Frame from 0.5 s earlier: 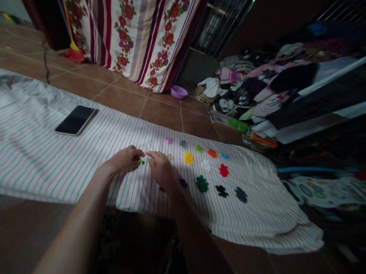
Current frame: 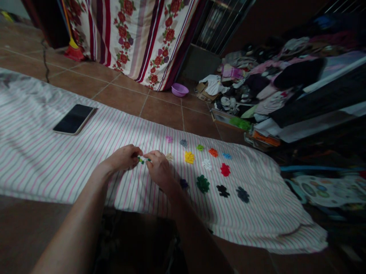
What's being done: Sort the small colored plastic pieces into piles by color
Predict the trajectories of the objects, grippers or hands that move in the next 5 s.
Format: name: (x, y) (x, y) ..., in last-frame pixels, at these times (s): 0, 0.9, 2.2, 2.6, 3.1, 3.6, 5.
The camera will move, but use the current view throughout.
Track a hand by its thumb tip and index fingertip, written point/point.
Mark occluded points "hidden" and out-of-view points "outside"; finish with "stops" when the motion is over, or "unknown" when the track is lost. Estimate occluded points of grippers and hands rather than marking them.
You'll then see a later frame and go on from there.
small white plastic piece: hidden (146, 156) (170, 154) (196, 156) (217, 166) (212, 167) hidden
left hand: (136, 159)/(140, 160) (133, 152)/(138, 156) (145, 157)/(142, 158) (145, 157)/(142, 156) (145, 156)/(141, 157) (145, 156)/(140, 157) (142, 160)/(141, 160)
right hand: (149, 161)/(142, 157) (150, 157)/(146, 158) (174, 157)/(171, 154) (198, 158)/(196, 155) (220, 168)/(216, 164) (216, 170)/(212, 166) (211, 161)/(206, 158)

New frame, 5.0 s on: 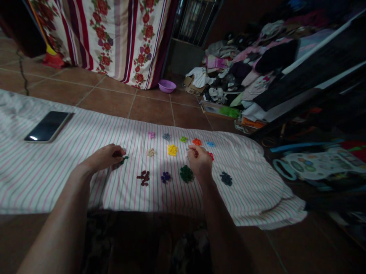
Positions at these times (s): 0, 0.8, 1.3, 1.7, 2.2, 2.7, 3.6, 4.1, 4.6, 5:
small dark green plastic piece: (126, 158) (126, 158) (128, 157) (132, 153) (166, 154) (185, 164) hidden hidden hidden hidden
left hand: (122, 158)/(123, 158) (115, 160)/(118, 159) stops
right hand: (191, 151)/(188, 148) (131, 156)/(125, 153) (129, 156)/(125, 156) (134, 155)/(130, 154) (169, 156)/(165, 156) (190, 166)/(185, 166) (189, 165)/(181, 165) (174, 158)/(169, 159) (134, 161)/(132, 161) (123, 162)/(125, 161)

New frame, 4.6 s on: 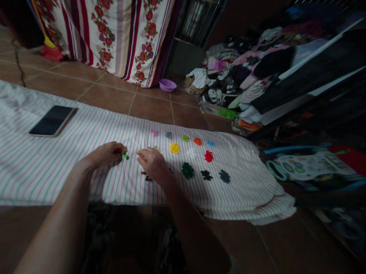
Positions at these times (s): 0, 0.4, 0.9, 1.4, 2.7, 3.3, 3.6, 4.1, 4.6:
small dark green plastic piece: (128, 158) (128, 157) (130, 157) (143, 154) (188, 172) hidden hidden hidden hidden
right hand: (139, 157)/(137, 157) (127, 158)/(129, 157) (133, 158)/(130, 157) (149, 156)/(143, 155) (191, 176)/(189, 178) (182, 161)/(180, 165) (157, 159)/(152, 159) (132, 154)/(125, 152) (124, 155)/(122, 154)

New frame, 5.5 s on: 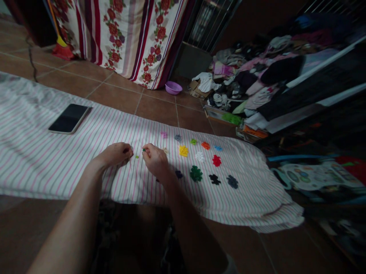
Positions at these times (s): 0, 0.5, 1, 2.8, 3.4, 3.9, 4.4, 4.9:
small dark green plastic piece: (144, 150) (162, 152) (194, 157) hidden hidden hidden hidden hidden
small dark green plastic piece: hidden hidden hidden hidden (131, 152) (131, 152) (131, 151) (170, 147)
left hand: (133, 152)/(128, 159) (132, 149)/(128, 155) (132, 149)/(127, 155) (131, 150)/(131, 155) (129, 152)/(131, 152) (124, 151)/(127, 154) (125, 152)/(126, 155) (127, 151)/(126, 156)
right hand: (145, 152)/(142, 150) (164, 155)/(160, 154) (197, 161)/(193, 159) (185, 159)/(182, 162) (148, 155)/(142, 155) (132, 152)/(128, 151) (133, 151)/(130, 151) (173, 150)/(167, 147)

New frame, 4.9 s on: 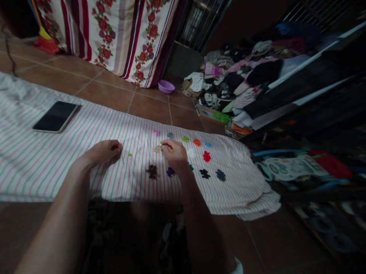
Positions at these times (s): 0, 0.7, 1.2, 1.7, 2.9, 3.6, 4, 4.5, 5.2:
small dark green plastic piece: (162, 145) (190, 162) (190, 163) hidden hidden hidden hidden hidden hidden
small lime green plastic piece: (130, 155) (130, 155) (130, 155) (130, 155) (126, 156) (135, 149) (175, 137) (191, 140) (188, 140)
left hand: (120, 149)/(119, 154) (120, 149)/(120, 152) (121, 148)/(120, 151) (121, 149)/(121, 151) (120, 148)/(121, 152) (123, 147)/(122, 152) (126, 145)/(125, 150) (128, 144)/(127, 148) (130, 145)/(129, 149)
right hand: (165, 147)/(160, 145) (195, 164)/(190, 163) (194, 165)/(189, 165) (190, 160)/(185, 160) (129, 155)/(122, 156) (136, 151)/(132, 152) (177, 140)/(174, 137) (192, 143)/(189, 140) (191, 142)/(187, 139)

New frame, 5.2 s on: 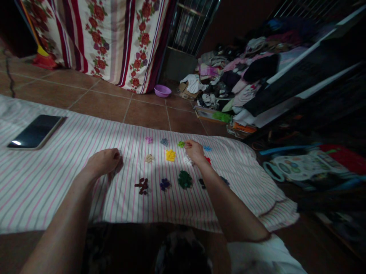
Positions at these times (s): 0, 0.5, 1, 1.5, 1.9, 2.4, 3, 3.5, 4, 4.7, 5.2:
left hand: (118, 156)/(118, 160) (124, 151)/(123, 153) (142, 147)/(143, 142) (154, 143)/(155, 142) (152, 141)/(151, 141) (153, 139)/(151, 140) (162, 143)/(164, 137) (168, 143)/(167, 141) (167, 139)/(167, 140) (159, 136)/(163, 137) (164, 152)/(167, 154)
right hand: (187, 147)/(183, 143) (181, 153)/(179, 147) (191, 157)/(186, 153) (200, 157)/(194, 153) (203, 157)/(197, 154) (202, 156)/(196, 153) (199, 156)/(193, 152) (198, 156)/(192, 152) (198, 156)/(191, 152) (200, 155)/(193, 151) (184, 162)/(178, 152)

